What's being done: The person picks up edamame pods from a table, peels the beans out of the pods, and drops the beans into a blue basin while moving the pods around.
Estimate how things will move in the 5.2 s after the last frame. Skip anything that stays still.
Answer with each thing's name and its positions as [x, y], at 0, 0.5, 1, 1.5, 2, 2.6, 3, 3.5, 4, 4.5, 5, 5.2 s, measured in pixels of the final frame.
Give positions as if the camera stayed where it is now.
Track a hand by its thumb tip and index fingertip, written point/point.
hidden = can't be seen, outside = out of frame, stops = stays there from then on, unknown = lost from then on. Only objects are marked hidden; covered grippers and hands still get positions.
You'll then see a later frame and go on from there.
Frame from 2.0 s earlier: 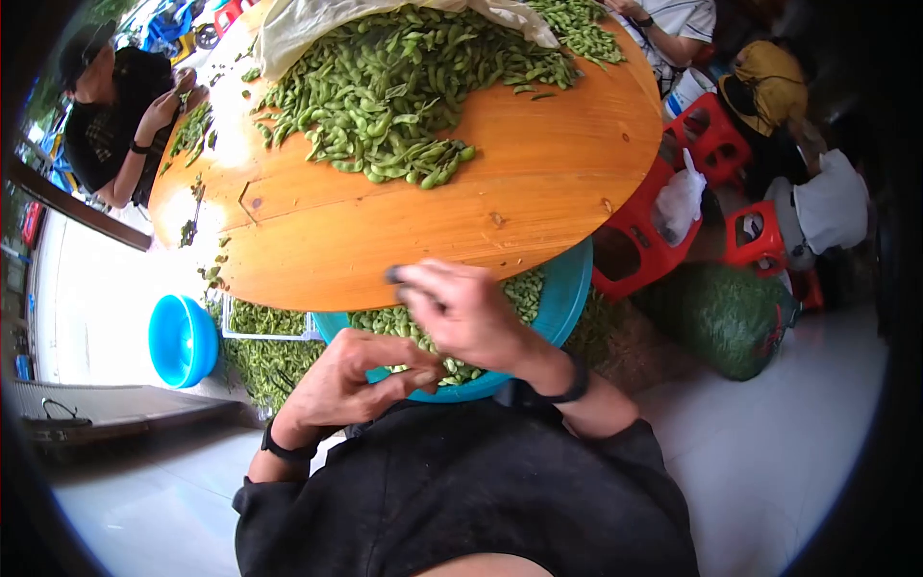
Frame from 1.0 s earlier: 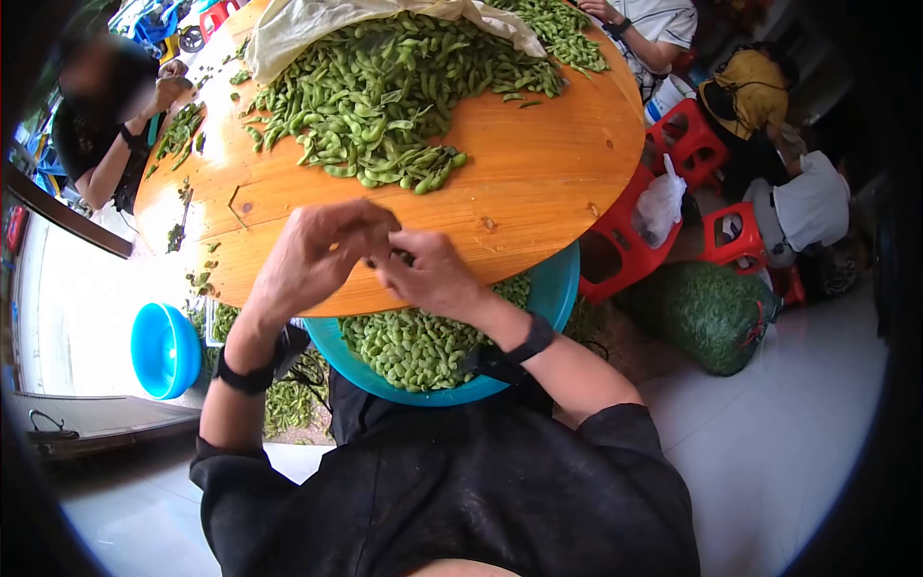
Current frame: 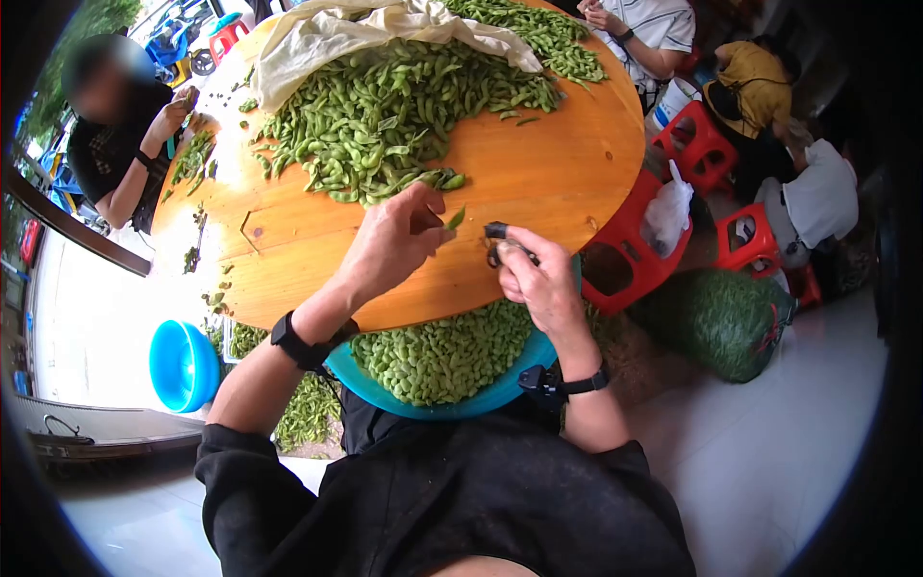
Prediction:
green edamame pod: [456, 219] [455, 269] [445, 288] [436, 301] [587, 239] hidden hidden hidden hidden hidden hidden hidden
green edamame pod: hidden [419, 219] [419, 219] [419, 219] [419, 219] [419, 219] [432, 241] [449, 271] [442, 298] [439, 305] [526, 276] hidden
left hand: [439, 229]/[434, 215] [440, 282]/[436, 281] [445, 295]/[442, 297] [435, 305]/[443, 297] [453, 368]/[469, 359] [389, 270]/[401, 272] [423, 218]/[413, 213] [438, 284]/[433, 280] [432, 304]/[427, 291] [431, 318]/[438, 291] [470, 357]/[483, 310] [431, 358]/[447, 326]
right hand: [503, 248]/[488, 238] [475, 269]/[457, 260] [461, 293]/[454, 281] [451, 314]/[447, 296] [601, 246]/[602, 227] [419, 256]/[408, 238] [599, 205]/[593, 186] [459, 280]/[439, 268] [458, 300]/[437, 293] [447, 316]/[443, 302] [545, 285]/[540, 270] [633, 230]/[633, 211]

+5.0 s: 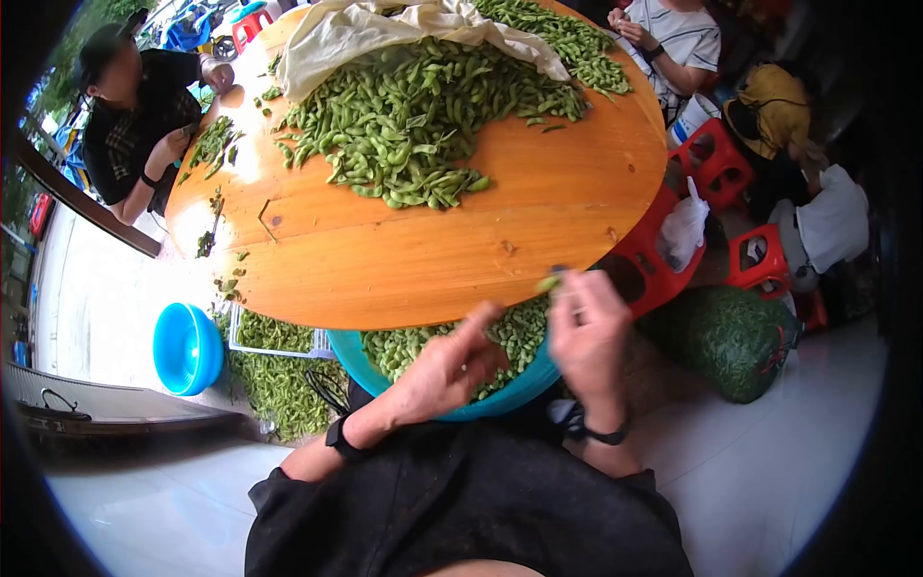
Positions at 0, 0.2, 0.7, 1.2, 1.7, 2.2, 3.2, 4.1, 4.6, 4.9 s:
bunch of green edamame pods: hidden [413, 165] [422, 167] [441, 234] [427, 239] stops
green edamame pod: hidden hidden hidden hidden hidden hidden [472, 315] [467, 327] [463, 338] [452, 326]
left hand: [486, 360]/[502, 314] [449, 359]/[467, 328] [386, 120]/[365, 100] [438, 200]/[436, 172] [422, 308]/[429, 281] [406, 292]/[410, 271] [459, 325]/[455, 324] [473, 343]/[466, 332] [454, 337]/[451, 364] [456, 333]/[469, 332]
right hand: [566, 294]/[563, 278] [652, 244]/[654, 226] [494, 168]/[488, 145] [487, 222]/[479, 206] [548, 287]/[543, 266] [499, 290]/[497, 272] [485, 327]/[474, 310] [481, 339]/[476, 320] [480, 344]/[471, 339] [471, 344]/[466, 326]

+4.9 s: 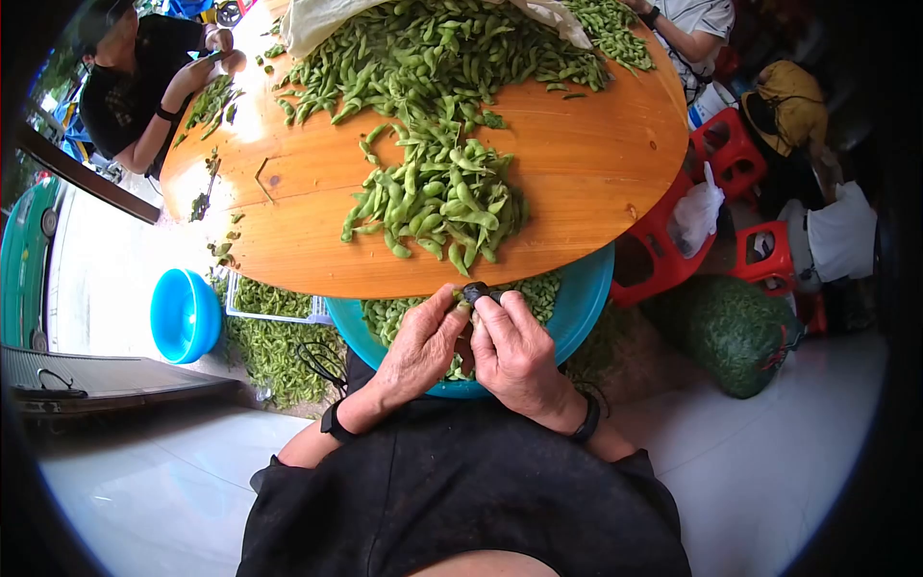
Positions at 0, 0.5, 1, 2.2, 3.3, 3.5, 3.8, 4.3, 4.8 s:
green edamame pod: [461, 299] [467, 301] [483, 308] hidden hidden hidden hidden hidden hidden
green edamame pod: [397, 247] [397, 247] [397, 247] hidden [461, 286] [465, 298] [473, 306] [466, 305] [457, 306]
left hand: [465, 306]/[479, 305] [461, 300]/[480, 301] [463, 306]/[482, 314] [388, 270]/[401, 248] [442, 301]/[440, 294] [443, 308]/[441, 304] [457, 320]/[458, 316] [449, 297]/[466, 313] [456, 304]/[469, 309]
right hand: [482, 319]/[478, 300] [487, 313]/[488, 291] [507, 305]/[493, 296] [678, 258]/[697, 251] [484, 293]/[461, 274] [484, 299]/[465, 287] [492, 303]/[473, 299] [489, 312]/[479, 297] [479, 310]/[475, 294]

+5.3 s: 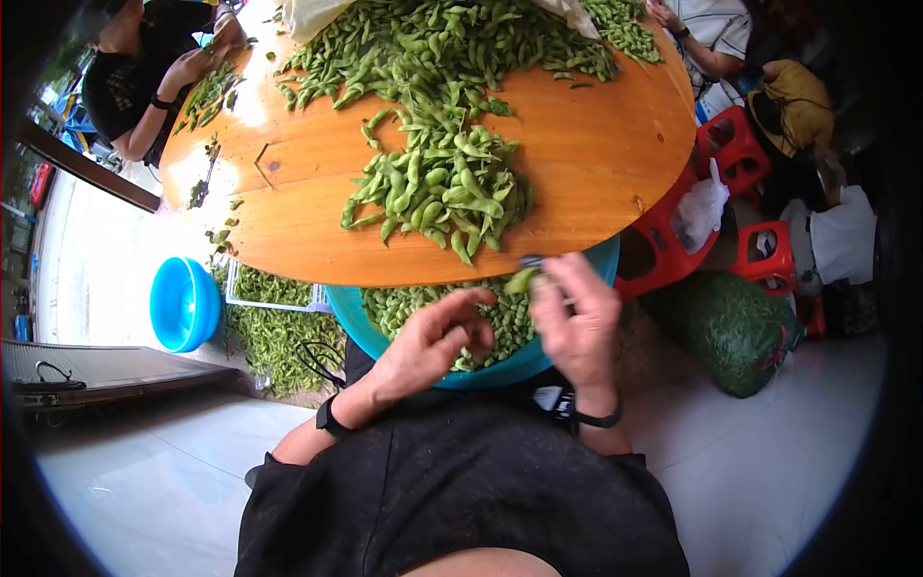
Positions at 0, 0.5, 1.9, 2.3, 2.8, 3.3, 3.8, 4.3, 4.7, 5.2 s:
green edamame pod: [461, 248] hidden [493, 295] [483, 295] [643, 236] hidden hidden hidden hidden hidden
green edamame pod: hidden hidden hidden hidden hidden [447, 249] [483, 279] [491, 312] [487, 300] [487, 304]
left hand: [475, 331]/[494, 304] [440, 249]/[460, 236] [476, 301]/[481, 276] [466, 313]/[480, 272] [471, 282]/[468, 249] [432, 269]/[425, 256] [470, 296]/[463, 288] [469, 319]/[473, 316] [488, 303]/[472, 284] [481, 314]/[484, 295]
right hand: [540, 284]/[539, 272] [618, 266]/[618, 248] [509, 304]/[492, 300] [492, 309]/[490, 292] [649, 252]/[652, 238] [524, 292]/[517, 271] [501, 287]/[486, 267] [514, 305]/[493, 298] [503, 309]/[499, 287] [501, 313]/[495, 300]

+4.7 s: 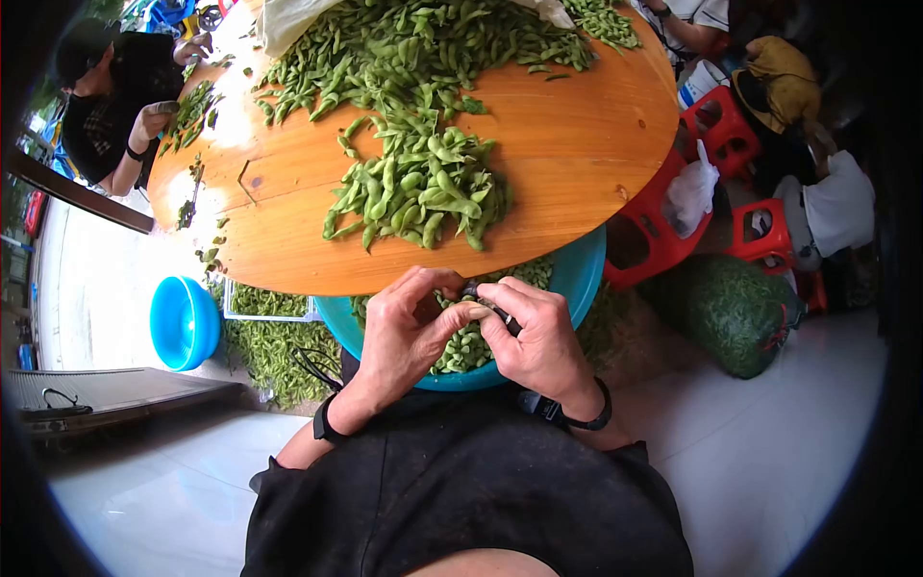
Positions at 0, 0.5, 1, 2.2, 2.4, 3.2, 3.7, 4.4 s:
left hand: [471, 304]/[454, 286] [465, 316]/[467, 296] [454, 299]/[474, 267] [445, 294]/[466, 285] [439, 304]/[461, 286] [468, 311]/[482, 308] [462, 325]/[484, 315] [414, 242]/[411, 234]
right hand: [486, 309]/[480, 288] [485, 314]/[478, 300] [478, 304]/[479, 280] [483, 303]/[472, 291] [480, 302]/[479, 291] [482, 305]/[489, 273] [497, 296]/[499, 276] [555, 272]/[553, 252]

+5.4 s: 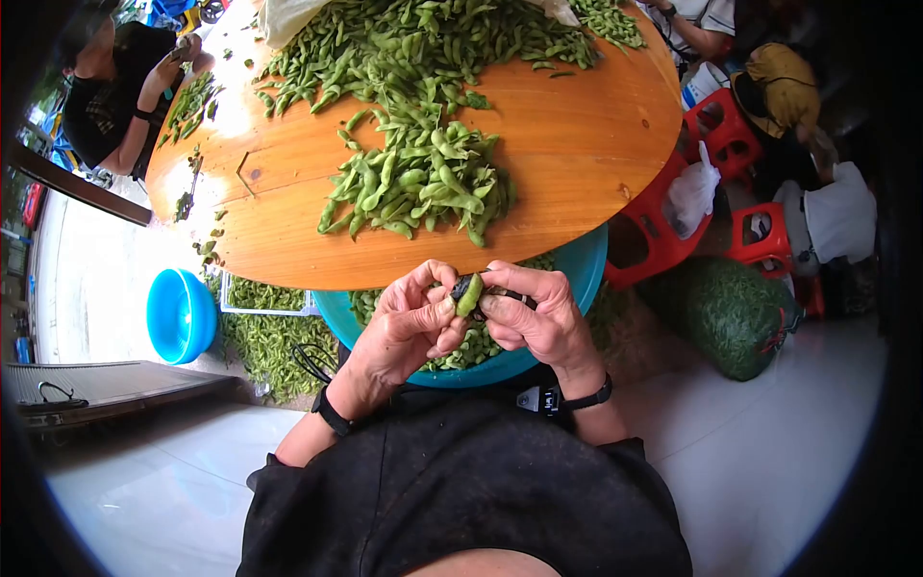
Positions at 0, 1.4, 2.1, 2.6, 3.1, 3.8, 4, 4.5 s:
green edamame pod: [469, 294] [453, 289] [471, 317] [470, 310] [468, 309] hidden hidden hidden
left hand: [454, 301]/[451, 286] [447, 288]/[468, 276] [469, 325]/[460, 327] [464, 309]/[466, 317] [459, 314]/[469, 309] [486, 258]/[490, 230] [461, 251]/[462, 234] [421, 249]/[426, 249]
right hand: [489, 305]/[471, 282] [468, 308]/[465, 286] [475, 305]/[473, 285] [478, 293]/[463, 283] [475, 292]/[473, 272] [659, 249]/[669, 238] [637, 248]/[646, 234] [476, 280]/[462, 260]

